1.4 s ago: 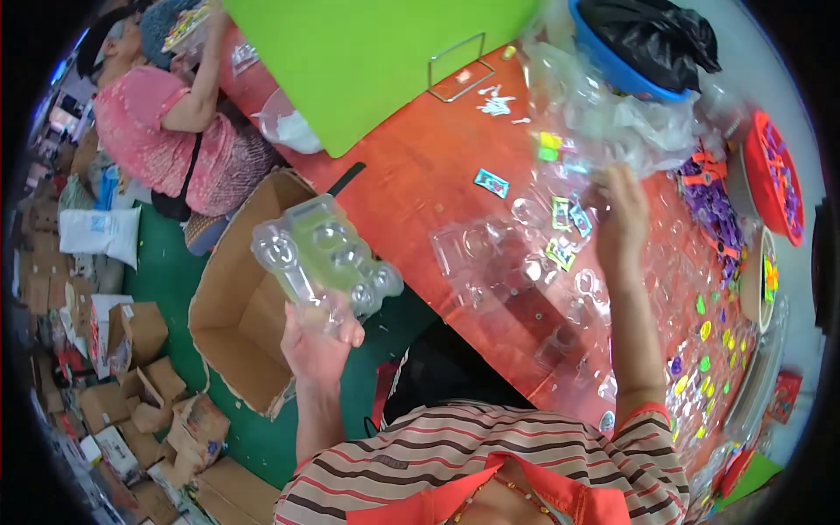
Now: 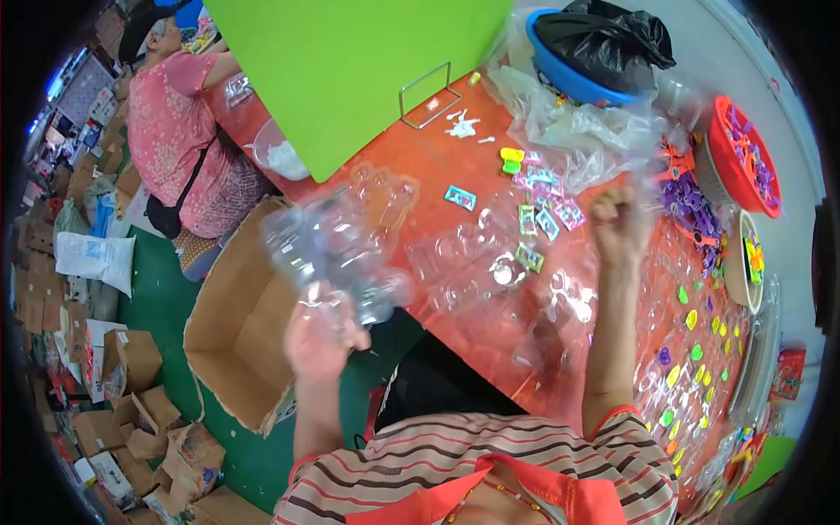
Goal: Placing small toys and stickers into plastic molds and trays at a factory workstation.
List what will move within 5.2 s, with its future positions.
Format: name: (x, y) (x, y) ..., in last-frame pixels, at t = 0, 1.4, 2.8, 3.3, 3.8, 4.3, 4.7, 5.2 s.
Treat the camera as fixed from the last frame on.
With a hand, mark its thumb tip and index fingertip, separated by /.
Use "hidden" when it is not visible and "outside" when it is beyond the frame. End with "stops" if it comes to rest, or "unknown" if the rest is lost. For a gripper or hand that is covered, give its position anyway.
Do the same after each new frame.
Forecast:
clear plastic blister tray: (335, 256) (392, 208) (457, 103) (427, 77) (439, 79) (517, 45) hidden hidden
clear plastic blister tray: hidden hidden (532, 77) (462, 134) (486, 123) (561, 67) (552, 80) hidden
left hand: (306, 310)/(325, 293) (409, 270)/(412, 242) (435, 92)/(449, 91) (427, 100)/(424, 82) (440, 105)/(440, 88) (522, 73)/(523, 58) (467, 102)/(475, 79) (421, 229)/(427, 187)
right hand: (598, 189)/(596, 193) (431, 284)/(427, 285) (576, 101)/(571, 93) (505, 124)/(502, 115) (519, 111)/(525, 92) (569, 69)/(578, 48) (548, 108)/(545, 87) (483, 120)/(478, 112)

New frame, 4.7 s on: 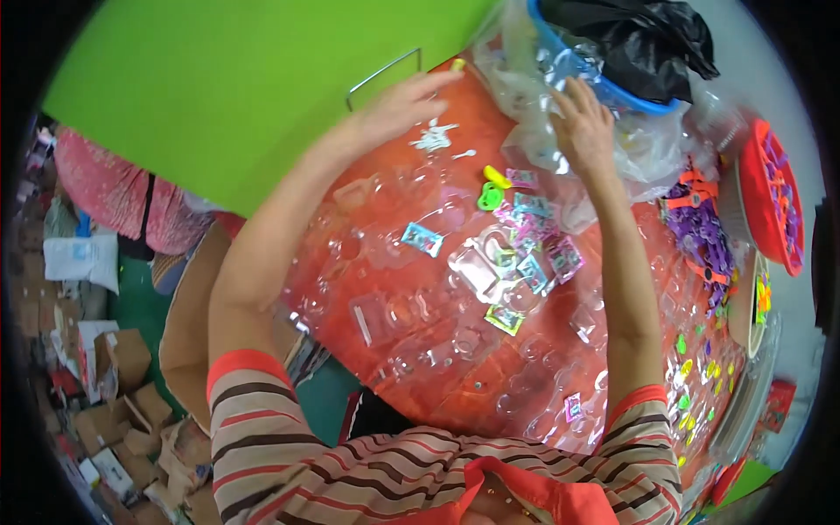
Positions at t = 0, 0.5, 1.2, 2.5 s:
clear plastic blister tray: (328, 256) (314, 259) (364, 286) (365, 314)
bunch of tiny white plastic spoons: (433, 136) (433, 136) (408, 154) (342, 184)
left hand: (441, 113)/(456, 77) (379, 279)/(385, 229) (437, 310)/(440, 255) (256, 289)/(244, 265)
right hand: (556, 116)/(554, 88) (466, 133)/(460, 121) (428, 148)/(423, 138) (340, 204)/(338, 178)

